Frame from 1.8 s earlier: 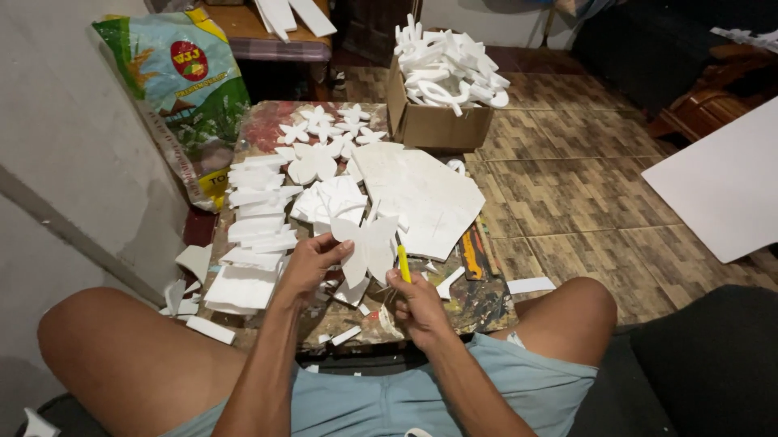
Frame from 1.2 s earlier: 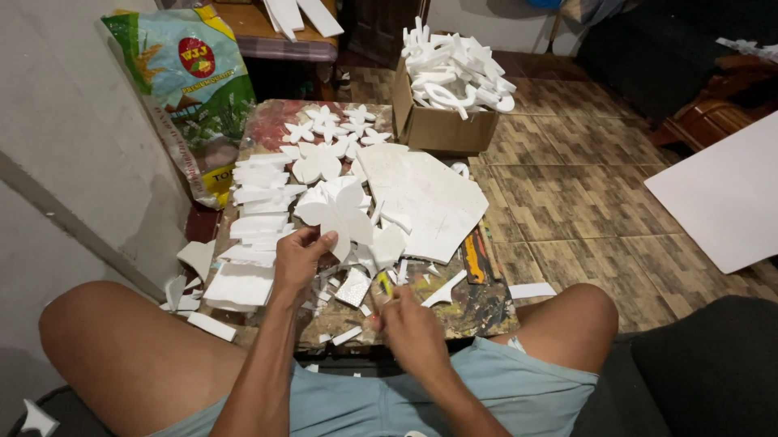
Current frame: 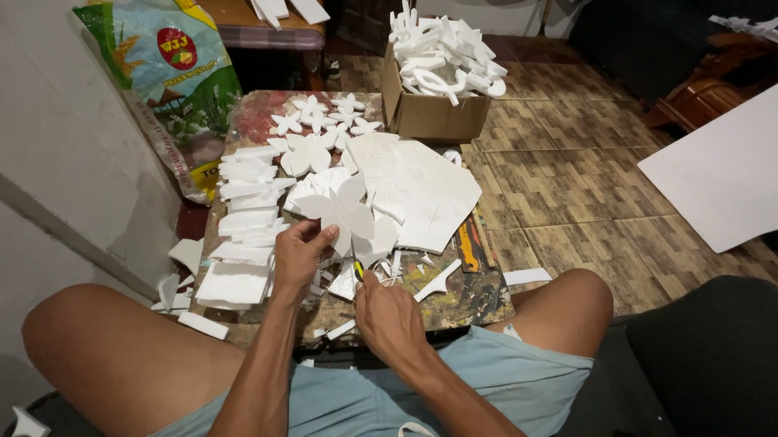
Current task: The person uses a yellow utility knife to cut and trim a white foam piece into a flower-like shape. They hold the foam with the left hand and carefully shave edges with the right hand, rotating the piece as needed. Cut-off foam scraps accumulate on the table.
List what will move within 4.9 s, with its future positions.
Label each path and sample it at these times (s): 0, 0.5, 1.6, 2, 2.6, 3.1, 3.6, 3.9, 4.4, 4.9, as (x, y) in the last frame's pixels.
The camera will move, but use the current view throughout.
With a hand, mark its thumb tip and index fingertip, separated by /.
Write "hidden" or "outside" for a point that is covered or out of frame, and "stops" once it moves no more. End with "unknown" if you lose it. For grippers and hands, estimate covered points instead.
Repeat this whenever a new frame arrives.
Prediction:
white foam flower cutout: (342, 214) (341, 212) (345, 211) (344, 216) (368, 226) (355, 238) (360, 238) (369, 237) (354, 242) (359, 245)
yellow utility knife: (359, 268) (357, 267) (357, 271) (407, 256) (406, 249) (423, 261) (403, 259) (408, 259) (401, 261) (402, 265)
left hand: (337, 227)/(334, 227) (336, 227)/(334, 225) (341, 226)/(337, 222) (327, 223)/(327, 220) (351, 254)/(346, 241) (340, 268)/(336, 254) (346, 272)/(343, 261) (329, 260)/(334, 268) (340, 268)/(339, 259) (341, 269)/(337, 259)
right hand: (362, 288)/(361, 295) (358, 285)/(357, 293) (358, 286)/(356, 305) (404, 277)/(398, 273) (383, 259)/(389, 254) (400, 269)/(402, 258) (382, 275)/(386, 262) (387, 271)/(392, 261) (382, 271)/(383, 265) (379, 277)/(382, 263)

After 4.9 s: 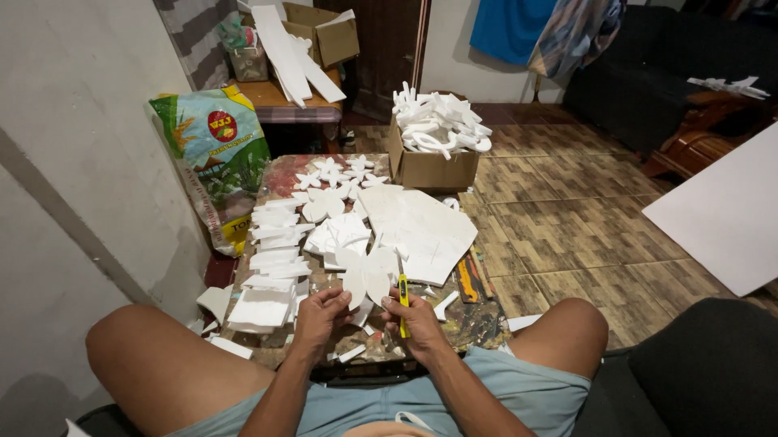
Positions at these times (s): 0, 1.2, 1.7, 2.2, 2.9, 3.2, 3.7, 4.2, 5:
white foam flower cutout: (366, 274) (362, 267) (352, 260) (347, 253) (360, 249) (369, 256) (365, 264) (349, 274) (349, 278)
yellow utility knife: (404, 291) (405, 274) (386, 265) (384, 260) (430, 265) (413, 262) (413, 254) (401, 259) (376, 282)
left hand: (350, 294)/(348, 288) (350, 283)/(347, 277) (346, 279)/(343, 276) (321, 250)/(331, 256) (349, 265)/(342, 258) (352, 264)/(347, 258) (346, 264)/(348, 261) (341, 268)/(338, 272) (344, 269)/(344, 275)
right hand: (383, 301)/(387, 291) (391, 277)/(388, 280) (369, 276)/(371, 272) (370, 265)/(371, 258) (422, 258)/(406, 270) (395, 262)/(395, 262) (387, 253)/(391, 258) (403, 261)/(399, 259) (374, 288)/(371, 284)

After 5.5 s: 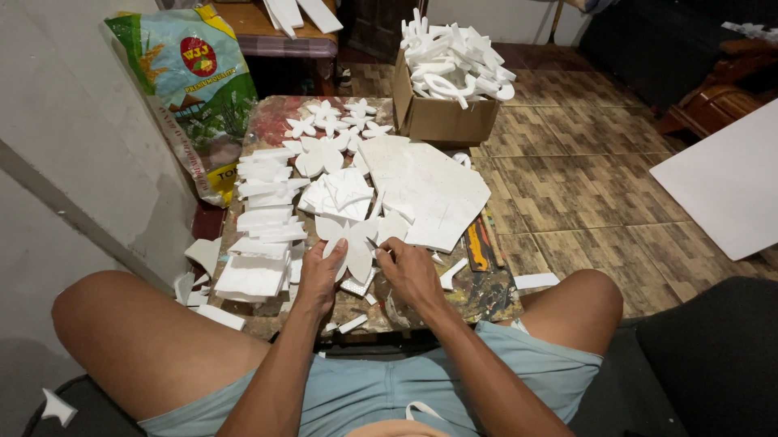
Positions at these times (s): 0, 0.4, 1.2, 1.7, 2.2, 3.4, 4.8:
yellow utility knife: (384, 252) (386, 281) (386, 239) (380, 249) (373, 252) stops
right hand: (379, 258)/(378, 261) (366, 259)/(367, 267) (383, 242)/(379, 241) (370, 254)/(370, 252) (370, 256)/(370, 255) (369, 255)/(369, 255) (370, 262)/(373, 271)

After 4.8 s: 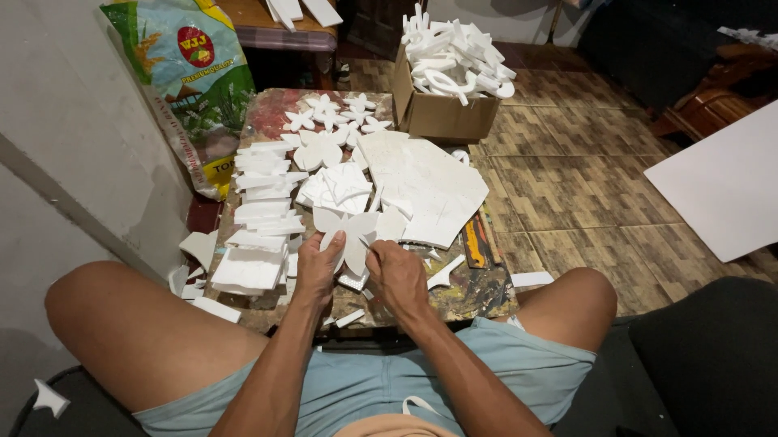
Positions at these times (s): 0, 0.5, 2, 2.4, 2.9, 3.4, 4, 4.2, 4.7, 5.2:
white foam flower cutout: (348, 234) (343, 231) (331, 228) (339, 229) stops
yellow utility knife: (370, 246) (371, 249) (406, 322) (417, 267) (370, 250) stops
left hand: (344, 228)/(343, 228) (338, 226)/(336, 226) (326, 222)/(327, 224) (334, 225)/(331, 224) (339, 231)/(339, 230) stops
right hand: (370, 258)/(374, 268) (368, 260)/(369, 267) (376, 278)/(376, 279) (409, 253)/(411, 238) (377, 272)/(371, 251) stops

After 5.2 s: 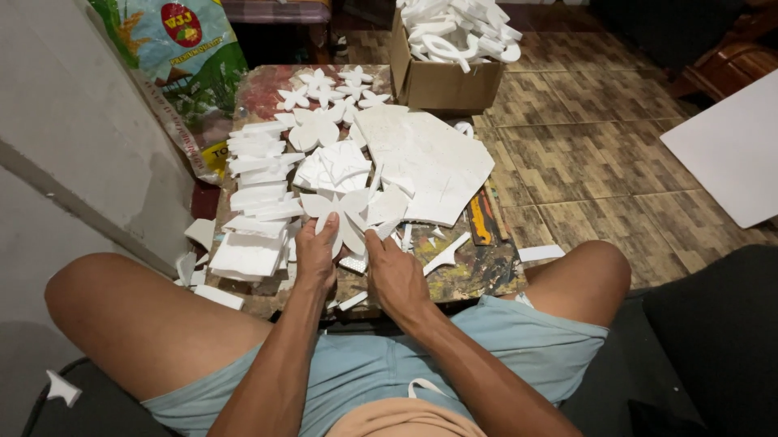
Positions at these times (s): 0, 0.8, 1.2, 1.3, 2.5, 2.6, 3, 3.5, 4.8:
white foam flower cutout: (339, 215) (340, 215) (342, 215) (341, 216) (328, 206) (327, 206) (324, 204) stops
yellow utility knife: (365, 233) (366, 234) (366, 235) (366, 236) (359, 236) (359, 235) (356, 238) (356, 239) (369, 258)
left hand: (333, 214)/(333, 214) (334, 214)/(332, 214) (336, 214)/(334, 215) (336, 214)/(334, 213) (322, 204)/(320, 205) (320, 202)/(318, 203) stops
right hand: (375, 260)/(367, 233) (376, 265)/(371, 234) (375, 265)/(370, 234) (377, 267)/(371, 237) (364, 265)/(360, 237) (364, 265)/(361, 237) (359, 269)/(359, 240) (357, 275)/(359, 242) (383, 293)/(368, 256)

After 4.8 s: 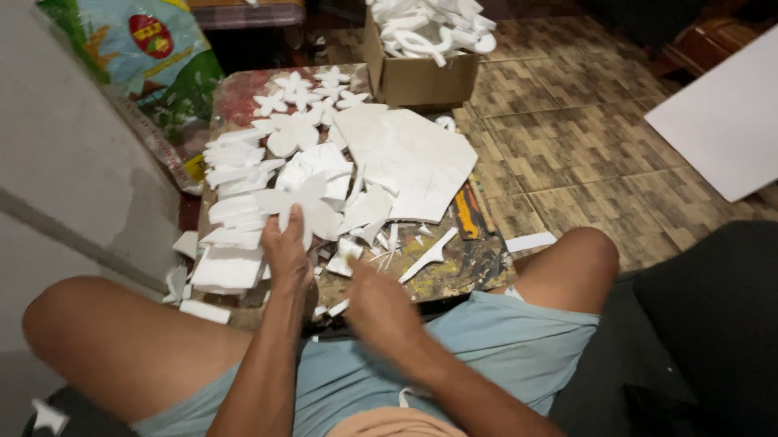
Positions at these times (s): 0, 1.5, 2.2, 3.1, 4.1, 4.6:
white foam flower cutout: (300, 208) (325, 211) (324, 211) (315, 205) (328, 207) (332, 211)
yellow utility knife: (353, 261) (367, 233) (366, 230) (363, 247) (361, 211) (446, 199)
left hand: (296, 205)/(294, 206) (317, 205)/(310, 203) (316, 204)/(309, 202) (307, 204)/(299, 199) (327, 209)/(320, 203) (320, 215)/(317, 209)
right hand: (369, 296)/(352, 259) (388, 251)/(376, 235) (387, 249)/(374, 234) (381, 268)/(367, 251) (343, 228)/(351, 239) (429, 206)/(430, 207)

